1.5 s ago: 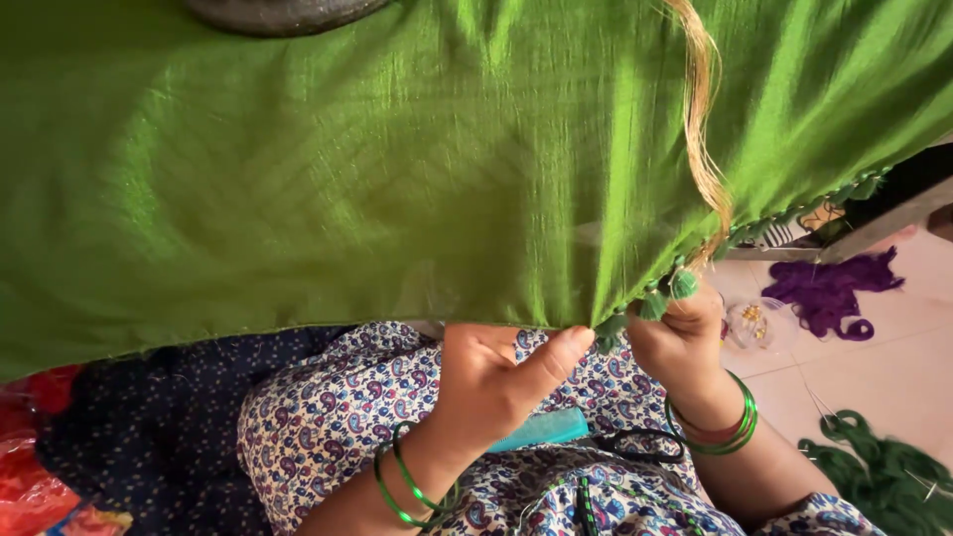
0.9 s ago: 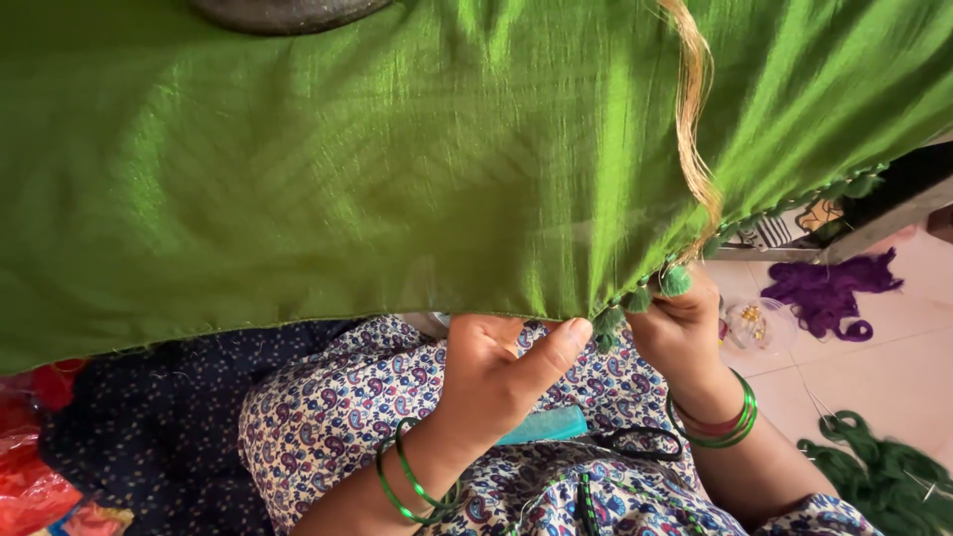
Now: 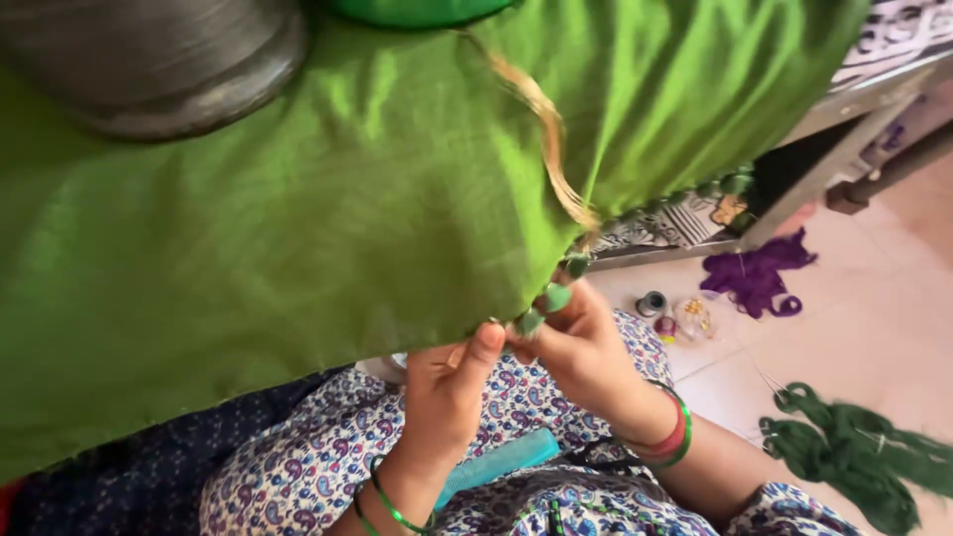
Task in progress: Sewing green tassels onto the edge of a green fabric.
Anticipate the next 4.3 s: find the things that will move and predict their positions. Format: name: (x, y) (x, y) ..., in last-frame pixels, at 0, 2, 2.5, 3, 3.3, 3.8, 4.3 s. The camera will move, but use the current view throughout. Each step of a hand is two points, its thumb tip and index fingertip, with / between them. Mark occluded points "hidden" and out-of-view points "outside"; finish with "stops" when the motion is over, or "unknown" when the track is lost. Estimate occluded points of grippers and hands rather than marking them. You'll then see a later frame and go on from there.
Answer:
green tassel thread bundle: hidden (528, 355) (527, 359) (501, 358) (508, 354) (513, 338) (518, 320)
sewing needle: hidden (482, 290) (488, 291) (494, 292) (503, 291) (520, 291) (537, 291)
left hand: (496, 341)/(521, 318) (477, 310)/(500, 306) (481, 313)/(504, 303) (481, 311)/(503, 292) (496, 313)/(514, 305) (497, 294)/(526, 299) (504, 307)/(540, 316)

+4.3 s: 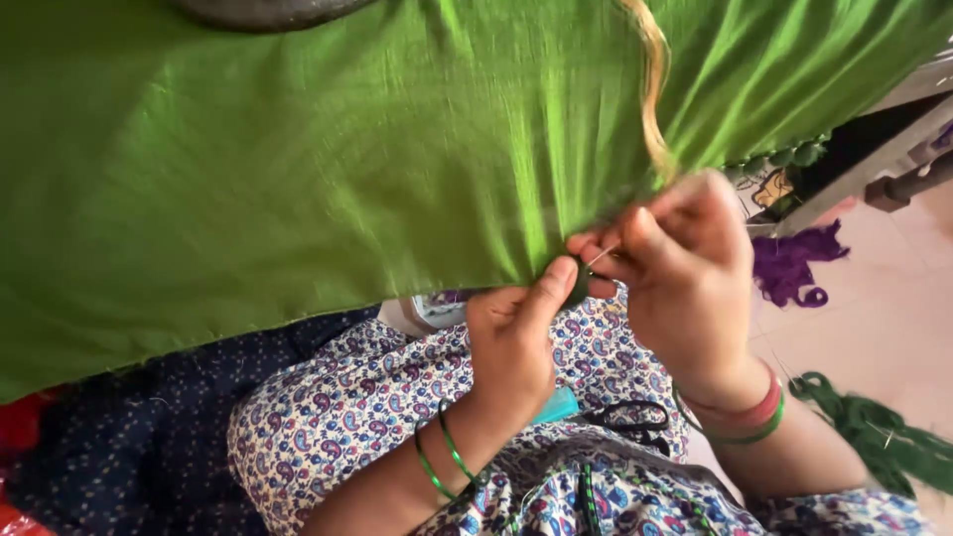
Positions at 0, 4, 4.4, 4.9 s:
green tassel thread bundle: (578, 283) (592, 343) (537, 293) (540, 318)
left hand: (565, 268)/(600, 282) (520, 272)/(522, 262) (536, 264)/(558, 265) (527, 254)/(531, 235)
right hand: (637, 227)/(626, 252) (703, 425)/(703, 436) (573, 330)/(563, 331) (550, 269)/(546, 271)

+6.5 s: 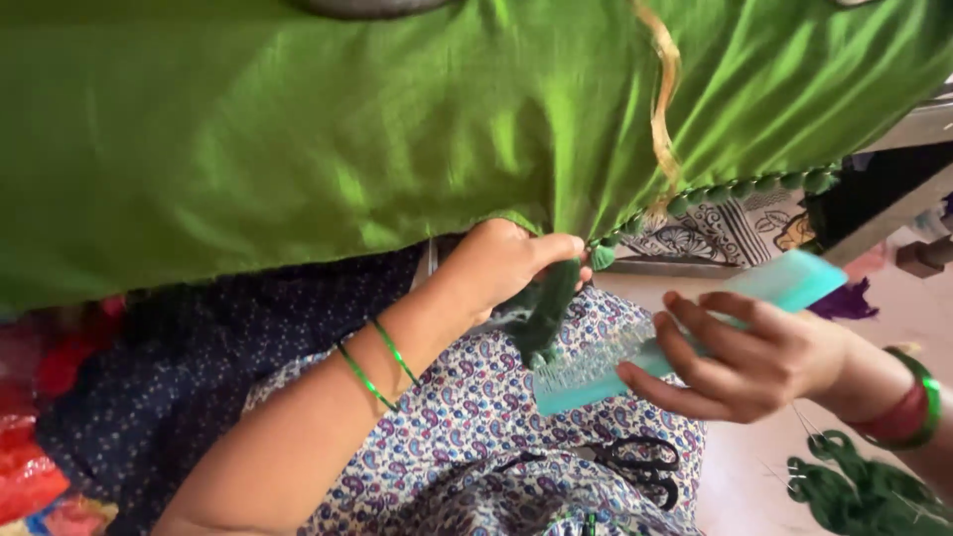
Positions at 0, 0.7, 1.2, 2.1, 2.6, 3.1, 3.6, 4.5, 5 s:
turquoise plastic comb: (685, 333) (694, 319) (704, 272) (673, 338) (525, 412) stops
green tassel thread bundle: (548, 313) (560, 318) (562, 340) (535, 324) (583, 293) (566, 303) (558, 287) (573, 312) (578, 313)
left hand: (574, 247)/(582, 264) (577, 247)/(586, 239) (577, 246)/(584, 258) (576, 249)/(583, 260) (573, 293)/(592, 303) (582, 257)/(578, 263) (571, 257)/(573, 260) (581, 273)/(585, 264) (595, 273)/(594, 269)
right hand: (659, 330)/(618, 339) (673, 318)/(634, 332) (677, 295)/(640, 302) (636, 364)/(616, 367) (602, 245)/(584, 251) (594, 257)/(584, 222) (566, 276)/(562, 263) (831, 181)/(857, 161) (754, 81)/(753, 75)

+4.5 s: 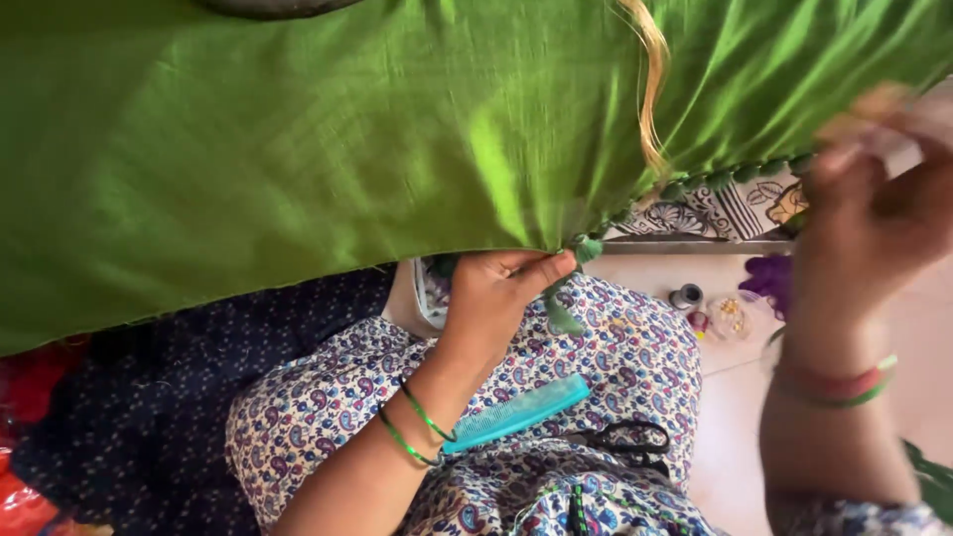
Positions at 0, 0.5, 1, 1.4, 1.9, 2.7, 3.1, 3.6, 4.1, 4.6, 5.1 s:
green tassel thread bundle: (560, 305) (565, 307) (570, 285) (574, 268) (566, 266) (569, 290) (567, 271) (555, 269) (541, 266) (527, 263) (546, 280)
left hand: (567, 265)/(571, 254) (581, 265)/(580, 259) (579, 256)/(580, 249) (567, 250)/(584, 253) (558, 242)/(576, 249) (575, 244)/(593, 249) (558, 244)/(577, 253) (574, 253)/(580, 260) (554, 260)/(563, 256) (547, 258)/(546, 241) (545, 259)/(545, 246)
right hand: (827, 158)/(855, 135) (744, 56)/(744, 49) (681, 131)/(679, 125) (614, 320)/(615, 314) (865, 343)/(824, 340) (604, 347)/(595, 281) (616, 353)/(600, 310) (639, 318)/(611, 279) (564, 246)/(532, 240) (540, 219)/(532, 208) (607, 287)/(576, 279)

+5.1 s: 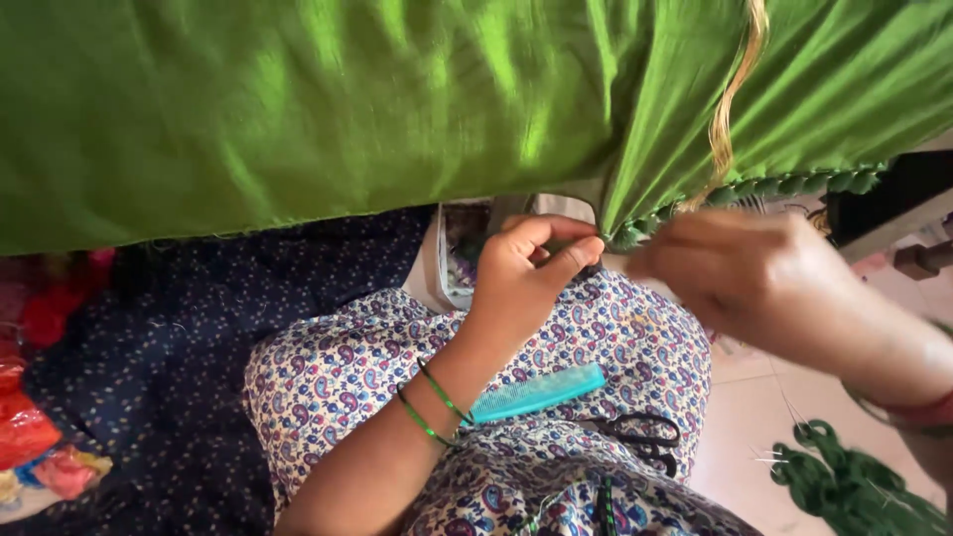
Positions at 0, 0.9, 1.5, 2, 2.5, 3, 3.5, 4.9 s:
green tassel thread bundle: (593, 266) (601, 257) (589, 258) (623, 297) (589, 282) (554, 267) (588, 259) (568, 275)
left hand: (595, 245)/(595, 232) (595, 242)/(597, 238) (591, 232)/(598, 227) (615, 250)/(625, 252) (585, 242)/(594, 244) (595, 258)/(587, 245) (583, 238)/(578, 227) (603, 265)/(598, 244)
right hand: (664, 276)/(635, 265) outside (783, 199)/(776, 204) (635, 264)/(612, 245) (625, 250)/(621, 228) (645, 284)/(614, 257) (613, 214)/(613, 199) (611, 243)/(619, 235)

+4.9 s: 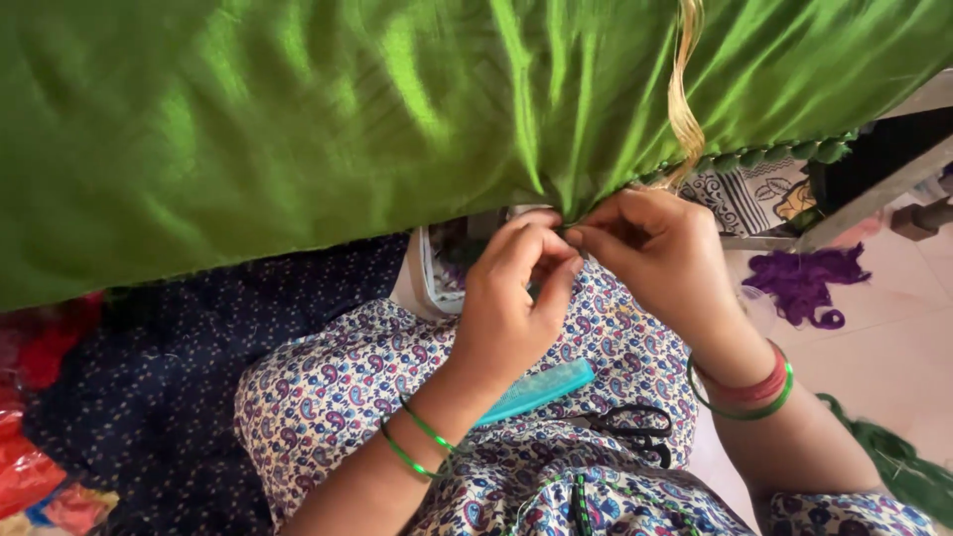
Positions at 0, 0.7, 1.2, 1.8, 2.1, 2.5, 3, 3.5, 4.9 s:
green tassel thread bundle: (542, 272) (549, 289) (565, 278) (574, 248) (584, 254) (562, 277) (561, 279) (542, 267) (544, 277)
left hand: (574, 259)/(566, 239) (562, 248)/(563, 241) (567, 252)/(561, 250) (564, 245)/(560, 237) (574, 273)/(572, 267) (594, 288)/(580, 271) (550, 265)/(565, 237) (530, 218)/(522, 224) (545, 238)/(538, 241)
right hand: (582, 235)/(590, 226) (588, 241)/(575, 222) (593, 237)/(594, 216) (593, 245)/(586, 226) (608, 216)/(611, 212) (594, 262)/(596, 256) (609, 257)/(608, 246) (653, 264)/(620, 255) (606, 244)/(605, 242)

